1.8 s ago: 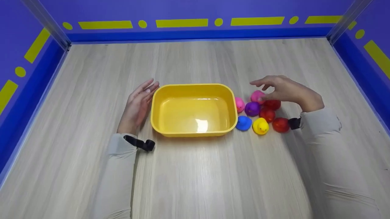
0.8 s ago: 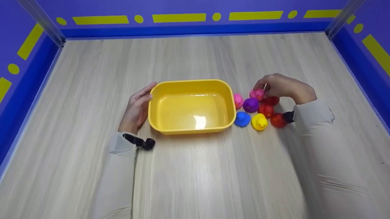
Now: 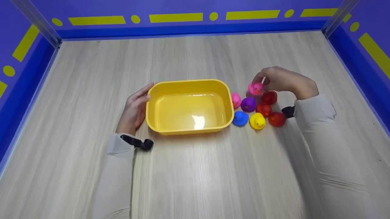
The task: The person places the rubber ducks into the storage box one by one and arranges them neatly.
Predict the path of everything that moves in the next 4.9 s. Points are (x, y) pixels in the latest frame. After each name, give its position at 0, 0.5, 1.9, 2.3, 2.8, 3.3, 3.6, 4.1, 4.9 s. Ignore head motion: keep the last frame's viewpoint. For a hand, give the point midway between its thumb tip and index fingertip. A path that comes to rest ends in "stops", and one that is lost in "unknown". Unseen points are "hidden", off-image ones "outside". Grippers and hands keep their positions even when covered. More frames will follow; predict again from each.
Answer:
pink rubber duck: (256, 89) (247, 85) (215, 83) (203, 87) (186, 92) (176, 106) (182, 111) (182, 115) (177, 110)
right hand: (260, 92) (250, 89) (218, 87) (206, 90) (189, 95) (180, 98) (180, 106) (182, 116) (179, 111)

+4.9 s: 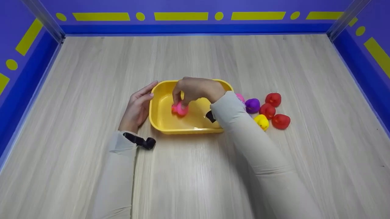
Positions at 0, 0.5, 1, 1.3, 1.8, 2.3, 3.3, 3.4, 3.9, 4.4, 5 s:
pink rubber duck: (180, 109) (174, 104) (173, 108) (173, 110) (177, 114) (175, 114) (172, 107) (172, 107) (171, 102) stops
right hand: (182, 110) (175, 102) (175, 109) (175, 111) (178, 113) (176, 115) (173, 108) (172, 109) (173, 104) (176, 100) (191, 94)

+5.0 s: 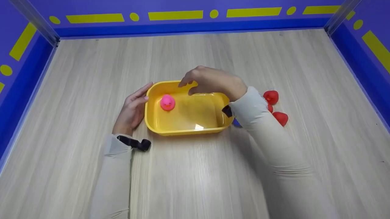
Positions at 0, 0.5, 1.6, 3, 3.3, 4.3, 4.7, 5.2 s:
pink rubber duck: (236, 99) (236, 99) (236, 99) (236, 100) (237, 98) (237, 91) (235, 88) (233, 84)
right hand: (187, 94) (205, 91) (238, 97) (237, 104) (238, 102) (240, 95) (239, 91) (236, 87)

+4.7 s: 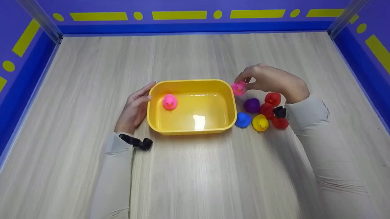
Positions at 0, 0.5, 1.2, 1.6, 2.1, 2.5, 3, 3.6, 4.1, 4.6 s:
pink rubber duck: (239, 89) (237, 84) (219, 85) (210, 88) (198, 91) (191, 94) (186, 97) (184, 100) stops
right hand: (241, 92) (239, 88) (222, 88) (212, 90) (200, 93) (192, 96) (187, 100) (186, 102) stops

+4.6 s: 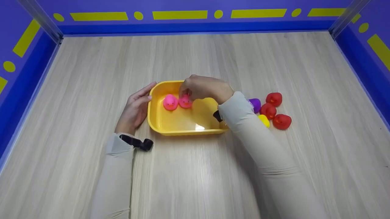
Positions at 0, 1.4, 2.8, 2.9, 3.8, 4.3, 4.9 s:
right hand: (188, 104) (187, 102) (212, 97) (215, 97) (237, 102) (247, 107) (256, 112)

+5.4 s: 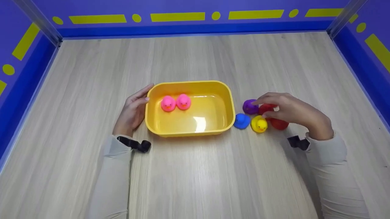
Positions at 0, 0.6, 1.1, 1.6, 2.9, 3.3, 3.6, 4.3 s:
yellow rubber duck: (259, 124) (259, 124) (259, 125) (259, 125) (259, 124) (259, 121) (258, 117) (247, 107)
right hand: (259, 115) (263, 122) (263, 127) (263, 129) (261, 127) (261, 125) (260, 121) (252, 110)

